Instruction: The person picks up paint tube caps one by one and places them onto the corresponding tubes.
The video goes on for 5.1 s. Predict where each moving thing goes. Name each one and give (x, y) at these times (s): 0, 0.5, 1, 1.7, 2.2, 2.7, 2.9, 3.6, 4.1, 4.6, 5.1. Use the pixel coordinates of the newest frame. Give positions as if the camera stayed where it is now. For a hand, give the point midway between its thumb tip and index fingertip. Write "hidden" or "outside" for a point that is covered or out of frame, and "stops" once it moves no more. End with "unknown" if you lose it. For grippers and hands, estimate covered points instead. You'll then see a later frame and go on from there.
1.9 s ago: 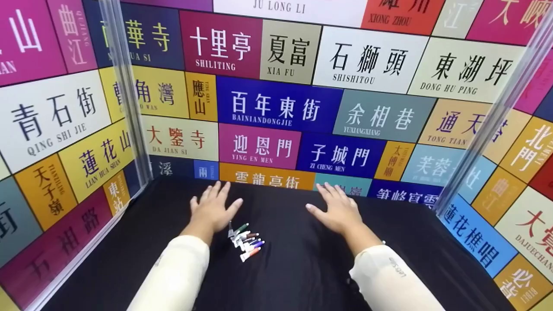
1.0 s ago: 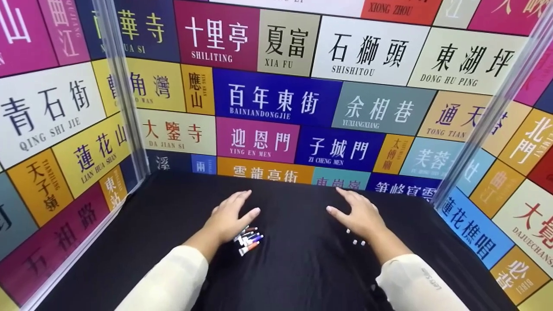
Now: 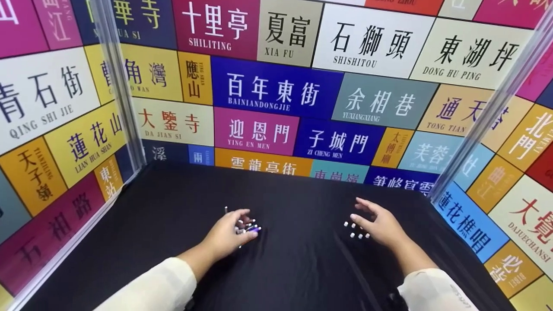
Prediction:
orange paint tube: (248, 239) (248, 239) (248, 239) (248, 239) (250, 240) (249, 240) (250, 240) (252, 232) (257, 219) (266, 207) (269, 201)
small white cap: hidden hidden (378, 229) (378, 229) (378, 229) (378, 230) (378, 230) (378, 222) (375, 213) (366, 206) (356, 199)
left hand: (259, 219) (259, 230) (253, 236) (255, 239) (254, 239) (255, 240) (254, 239) (258, 232) (265, 218) (273, 205) (278, 198)
right hand: (358, 204) (367, 210) (380, 211) (390, 215) (383, 217) (382, 223) (382, 225) (382, 218) (379, 208) (369, 200) (360, 194)

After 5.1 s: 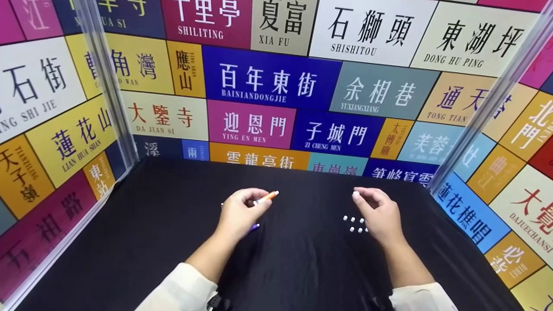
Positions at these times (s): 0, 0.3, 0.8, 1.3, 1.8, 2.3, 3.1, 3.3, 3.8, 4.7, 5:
orange paint tube: (266, 198) (270, 196) (274, 198) (278, 200) (290, 206) (301, 217) (309, 226) (309, 226) (311, 230) stops
small white cap: (356, 194) (353, 193) (353, 195) (351, 199) (346, 206) (341, 215) (332, 222) (332, 223) (330, 226) stops
left hand: (275, 194) (277, 193) (281, 195) (287, 196) (298, 202) (310, 213) (318, 224) (319, 224) (320, 226) stops
right hand: (360, 188) (356, 189) (356, 191) (354, 196) (350, 204) (347, 212) (339, 220) (339, 221) (337, 223) (332, 224) (331, 226)

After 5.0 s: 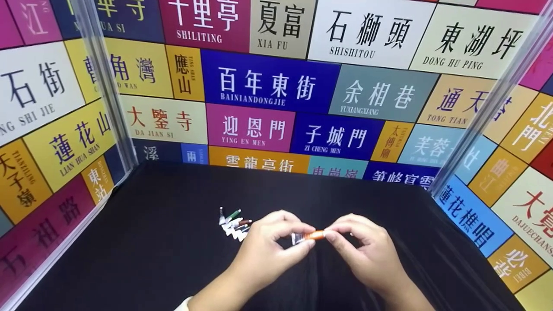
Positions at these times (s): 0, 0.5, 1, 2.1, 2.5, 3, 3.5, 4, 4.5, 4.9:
orange paint tube: (310, 237) (312, 238) (310, 236) (311, 236) (312, 236) (309, 234) (311, 235) (312, 238) (314, 243) (316, 249)
small white cap: (327, 233) (329, 236) (329, 233) (328, 234) (328, 233) (326, 230) (327, 232) (328, 235) (330, 242) (333, 248)
left hand: (320, 233) (322, 234) (321, 232) (320, 233) (320, 232) (319, 230) (320, 232) (320, 234) (323, 240) (325, 247)
right hand: (331, 231) (334, 233) (339, 223) (331, 230) (332, 227) (332, 228) (331, 229) (333, 232) (335, 238) (342, 235)

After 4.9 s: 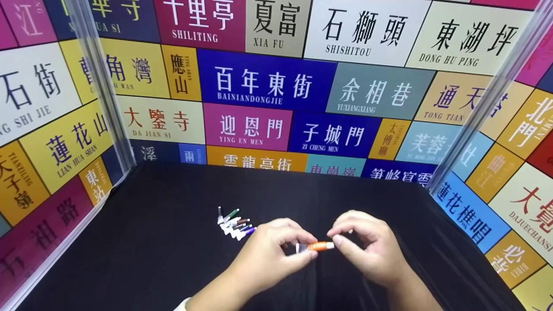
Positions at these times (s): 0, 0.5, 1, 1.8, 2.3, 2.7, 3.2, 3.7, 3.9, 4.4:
orange paint tube: (313, 247) (315, 278) (314, 303) outside stops
small white cap: (330, 245) (332, 278) (329, 306) hidden hidden hidden hidden hidden hidden hidden
left hand: (322, 245) (324, 275) (320, 300) (310, 310) outside outside outside (311, 289) (303, 269) (280, 231)
right hand: (338, 233) (348, 213) (359, 201) (369, 196) (375, 201) (376, 208) (374, 216) (371, 223) stops

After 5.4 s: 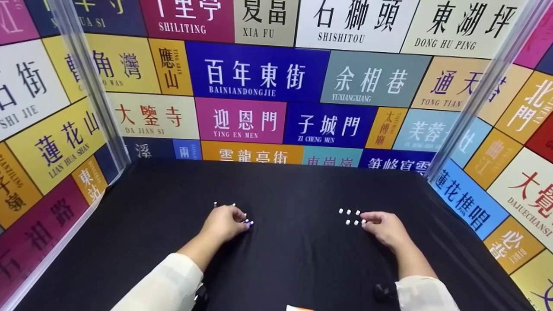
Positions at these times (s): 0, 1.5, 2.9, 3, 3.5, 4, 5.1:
purple paint tube: (247, 225) (247, 231) (253, 228) (253, 227) (255, 224) (257, 221) (270, 215)
small white cap: (364, 222) (363, 223) (362, 203) (362, 201) (362, 199) (361, 196) (357, 196)
left hand: (252, 219) (253, 229) (259, 226) (260, 225) (262, 221) (266, 218) (279, 212)
right hand: (367, 216) (367, 217) (364, 198) (364, 197) (364, 194) (363, 192) (360, 191)

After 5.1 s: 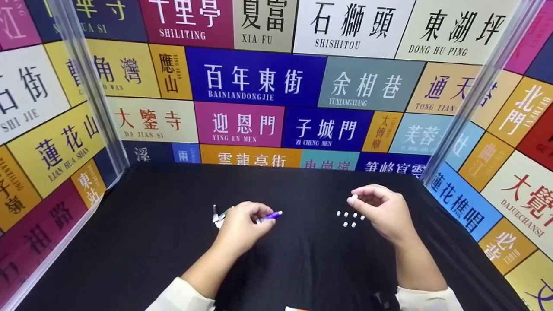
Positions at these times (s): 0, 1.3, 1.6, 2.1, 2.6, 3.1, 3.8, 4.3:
purple paint tube: (269, 217) (283, 222) (286, 227) (292, 236) (295, 242) (298, 246) stops
small white cap: (354, 198) (348, 209) (346, 215) (343, 226) (342, 236) (337, 239) (326, 243) (321, 245)
left hand: (278, 214) (293, 218) (297, 223) (303, 232) (307, 239) (310, 243) (313, 244) (314, 245)
right hand: (357, 193) (350, 208) (349, 213) (345, 224) (346, 235) (340, 237) (330, 240) (324, 243)

